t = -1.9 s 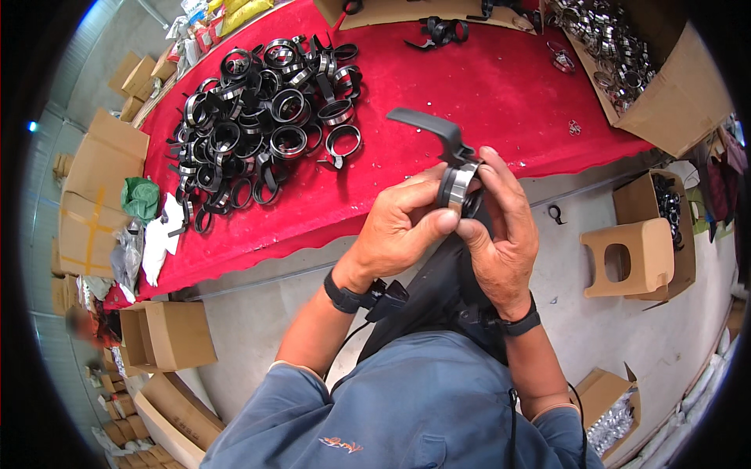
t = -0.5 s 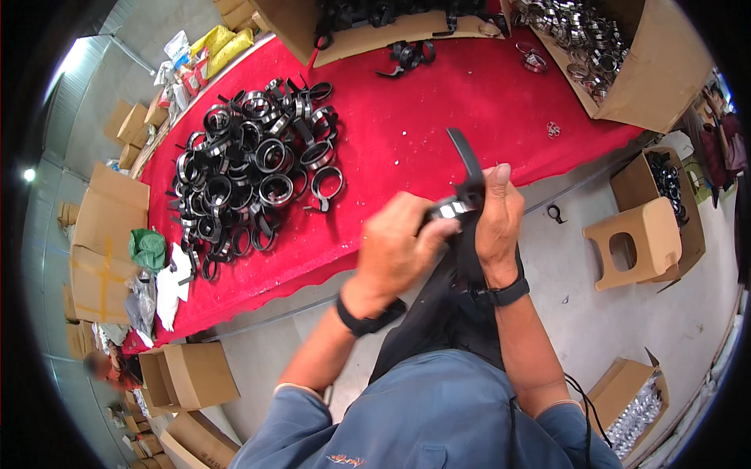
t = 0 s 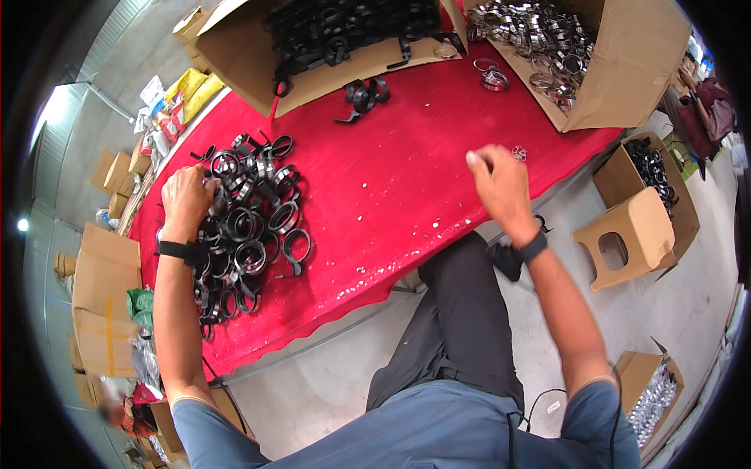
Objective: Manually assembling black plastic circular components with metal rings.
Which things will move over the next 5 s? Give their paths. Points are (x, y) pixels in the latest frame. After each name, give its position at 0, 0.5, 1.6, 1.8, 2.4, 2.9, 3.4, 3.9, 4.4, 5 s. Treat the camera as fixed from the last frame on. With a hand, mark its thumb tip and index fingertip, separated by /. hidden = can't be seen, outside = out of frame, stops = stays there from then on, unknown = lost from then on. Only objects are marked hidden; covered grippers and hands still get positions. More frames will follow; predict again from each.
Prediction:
black plastic collar with handle: (360, 101) (360, 95) (382, 218) (384, 215) (377, 289) (391, 287) (405, 302) (427, 312) (431, 313) (428, 295)
metal ring: hidden (494, 75) (421, 206) (429, 196) (444, 289) (467, 280) (456, 298) (447, 304) (448, 306) (447, 284)
left hand: (216, 182)/(199, 180) (363, 108)/(341, 99) (398, 237)/(382, 214) (392, 224)/(378, 189) (356, 291)/(377, 228) (379, 289)/(387, 235) (405, 326)/(399, 247) (430, 343)/(428, 276) (435, 341)/(432, 282) (439, 326)/(433, 262)
right hand: (472, 156)/(478, 164) (492, 75)/(499, 73) (429, 219)/(408, 179) (428, 212)/(418, 172) (494, 292)/(433, 234) (504, 265)/(462, 231) (467, 320)/(458, 253) (438, 329)/(447, 263) (441, 330)/(446, 263) (435, 308)/(446, 256)

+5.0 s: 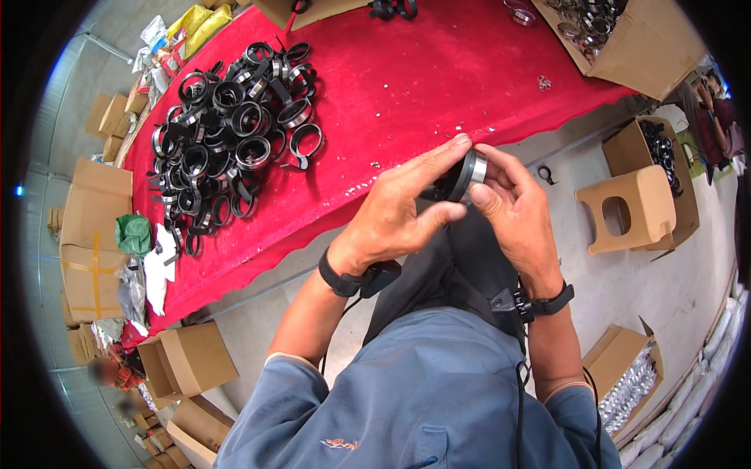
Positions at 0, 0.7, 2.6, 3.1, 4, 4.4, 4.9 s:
black plastic collar with handle: (459, 176) (477, 199) hidden hidden hidden hidden hidden
metal ring: (476, 171) (479, 191) hidden hidden hidden hidden hidden
black plastic collar with handle: (383, 8) (383, 8) outside (425, 53) (380, 140) (383, 137) (368, 142)
metal ring: hidden hidden hidden hidden hidden (535, 6) (440, 69)
metal ring: hidden hidden hidden (535, 3) (528, 15) (508, 29) (508, 29)
metal ring: hidden hidden hidden (535, 0) (528, 11) (508, 24) (508, 24)
left hand: (464, 220)/(464, 144) (469, 167)/(455, 183) (376, 1)/(368, 12) (423, 77)/(412, 50) (386, 153)/(374, 124) (383, 147)/(378, 117) (337, 151)/(373, 107)
right hand: (466, 190)/(475, 147) (513, 143)/(496, 176) (524, 23)/(529, 19) (430, 31)/(425, 39) (529, 22)/(533, 19) (527, 20)/(532, 20) (479, 55)/(463, 60)

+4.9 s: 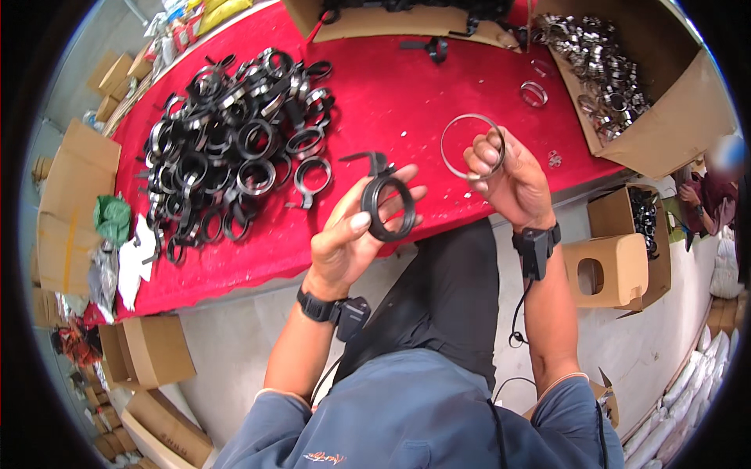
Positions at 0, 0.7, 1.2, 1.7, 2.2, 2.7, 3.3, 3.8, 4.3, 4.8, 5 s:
black plastic collar with handle: (388, 208) (369, 260) (402, 280) (359, 266) (377, 273) (400, 283) (435, 284) (420, 286) (433, 293) (452, 294) (455, 297)
metal ring: (473, 147) (436, 223) (477, 243) (513, 266) (500, 309) (489, 309) (489, 285) (511, 284) (519, 300) (470, 295) (469, 297)
left hand: (363, 220)/(398, 168) (318, 271)/(394, 214) (363, 281)/(427, 234) (314, 281)/(375, 223) (342, 287)/(393, 231) (374, 300)/(412, 236) (427, 324)/(431, 246) (419, 319)/(424, 244) (431, 322)/(434, 249) (446, 326)/(447, 251) (448, 333)/(453, 254)
right hand: (515, 143)/(497, 142) (481, 229)/(439, 201) (513, 272)/(486, 186) (577, 265)/(498, 207) (543, 338)/(515, 268) (519, 347)/(519, 284) (506, 318)/(504, 239) (538, 317)/(519, 238) (564, 300)/(502, 268) (457, 323)/(481, 265) (455, 325)/(479, 266)

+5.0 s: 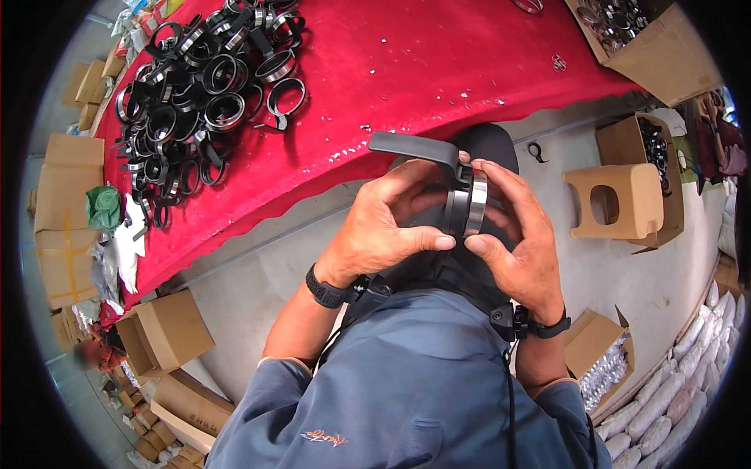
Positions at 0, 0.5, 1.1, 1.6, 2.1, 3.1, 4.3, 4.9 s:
black plastic collar with handle: (459, 204) (470, 201) (468, 180) (498, 181) (499, 156) hidden hidden hidden
metal ring: (476, 203) (485, 203) (465, 195) (493, 196) (487, 158) hidden hidden hidden
black plastic collar with handle: outside outside outside outside outside outside (410, 10) (365, 108)
metal ring: outside outside outside outside outside outside (493, 19) (482, 54)
metal ring: outside outside outside outside outside outside (537, 16) (537, 16)
left hand: (455, 250)/(452, 153) (450, 246)/(460, 163) (460, 163)/(450, 179) (485, 170)/(463, 193) (495, 166)/(481, 151) outside (407, 3)/outside (300, 77)/(378, 55)
right hand: (462, 240)/(486, 163) (475, 232)/(490, 165) (497, 187)/(474, 166) (534, 152)/(500, 170) (551, 122)/(502, 135) (519, 11)/outside (474, 24)/(483, 22) (480, 74)/(482, 50)

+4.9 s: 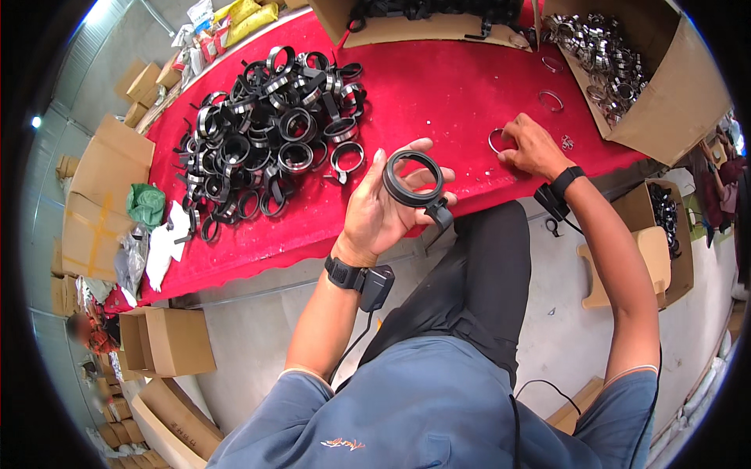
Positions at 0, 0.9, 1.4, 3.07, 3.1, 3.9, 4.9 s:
black plastic collar with handle: (413, 179) (443, 303) (448, 259) (479, 279) (479, 280) (482, 248) hidden
metal ring: (502, 142) (513, 202) (495, 236) (487, 270) (487, 271) (476, 231) hidden
left hand: (371, 149)/(426, 141) (437, 283)/(455, 281) (444, 285)/(450, 223) (466, 322)/(495, 257) (469, 319)/(495, 256) (488, 251)/(471, 255) (262, 57)/(240, 50)
right hand: (501, 157)/(504, 137) (558, 220)/(537, 155) (525, 288)/(512, 211) (513, 238)/(486, 239) (512, 236)/(485, 239) (504, 217)/(502, 248) (539, 110)/(552, 88)

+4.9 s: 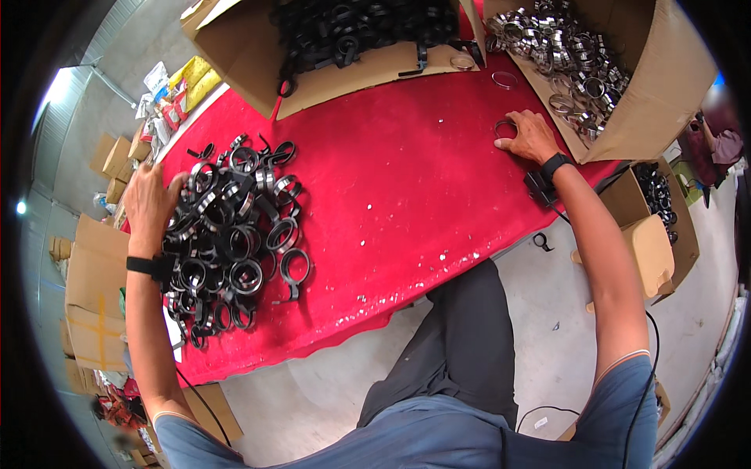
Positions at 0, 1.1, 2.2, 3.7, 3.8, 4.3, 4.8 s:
metal ring: (506, 131) (530, 122) (448, 311) (488, 355) (487, 355) (498, 351) (483, 382)
black plastic collar with handle: (421, 55) (438, 82) (420, 383) (409, 365) (407, 363) (406, 383) (423, 401)
left hand: (183, 174)/(161, 172) (440, 91)/(436, 70) (421, 397)/(432, 322) (394, 371)/(407, 299) (394, 366)/(406, 296) (401, 388)/(411, 314) (433, 414)/(433, 329)
right hand: (498, 139)/(509, 108) (531, 114)/(519, 124) (469, 306)/(448, 264) (555, 363)/(516, 309) (536, 345)/(510, 305) (539, 364)/(501, 300) (514, 405)/(506, 331)

